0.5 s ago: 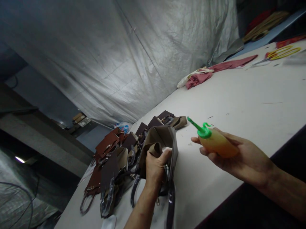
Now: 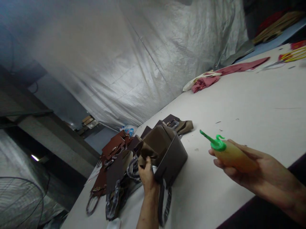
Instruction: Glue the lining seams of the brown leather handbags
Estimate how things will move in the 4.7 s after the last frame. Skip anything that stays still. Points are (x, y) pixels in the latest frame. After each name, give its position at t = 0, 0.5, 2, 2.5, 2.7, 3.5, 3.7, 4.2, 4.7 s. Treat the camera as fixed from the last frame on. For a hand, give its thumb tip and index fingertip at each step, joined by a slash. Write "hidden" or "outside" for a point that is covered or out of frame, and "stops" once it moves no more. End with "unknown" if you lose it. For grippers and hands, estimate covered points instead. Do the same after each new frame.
dark brown leather handbag: (165, 155) (166, 152) (183, 187) (189, 193) (190, 194) (193, 199) stops
glue bottle with green nozzle: (239, 155) (254, 161) (278, 162) (266, 162) (258, 161) (252, 162) (251, 160) (250, 158) (254, 169)
left hand: (147, 156)/(144, 153) (155, 146)/(146, 139) (201, 155)/(198, 154) (208, 157)/(196, 157) (209, 157)/(195, 156) (207, 157)/(195, 155) stops

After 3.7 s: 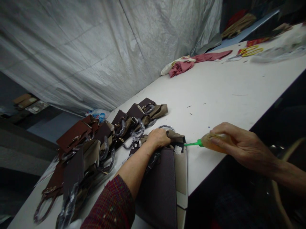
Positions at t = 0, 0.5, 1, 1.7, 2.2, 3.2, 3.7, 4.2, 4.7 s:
glue bottle with green nozzle: (216, 142) (215, 139) (217, 150) (218, 153) (219, 155) (220, 170) (221, 179) (225, 194) (226, 194)
right hand: (213, 140)/(212, 137) (213, 136)/(212, 134) (213, 147)/(212, 145) (217, 153)/(212, 149) (220, 158)/(214, 153) (220, 171)/(214, 167) (223, 183)/(215, 178) (223, 191)/(218, 186) (221, 188)/(216, 187)

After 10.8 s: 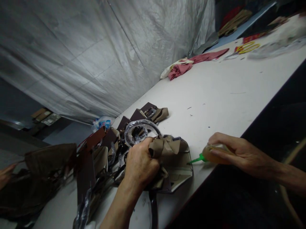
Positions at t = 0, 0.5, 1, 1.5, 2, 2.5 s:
dark brown leather handbag: (166, 165) (167, 169) (166, 171) (165, 176) (165, 183) (167, 190)
glue bottle with green nozzle: (218, 154) (219, 155) (220, 157) (220, 164) (224, 164) (228, 165)
left hand: (154, 154)/(157, 153) (155, 157)/(157, 156) (154, 158)/(156, 157) (155, 162)/(158, 158) (159, 171)/(164, 160) (164, 183)/(169, 168)
right hand: (210, 149)/(209, 149) (212, 153)/(211, 153) (214, 154)/(212, 154) (216, 163)/(211, 161) (219, 163)/(214, 159) (220, 160)/(218, 158)

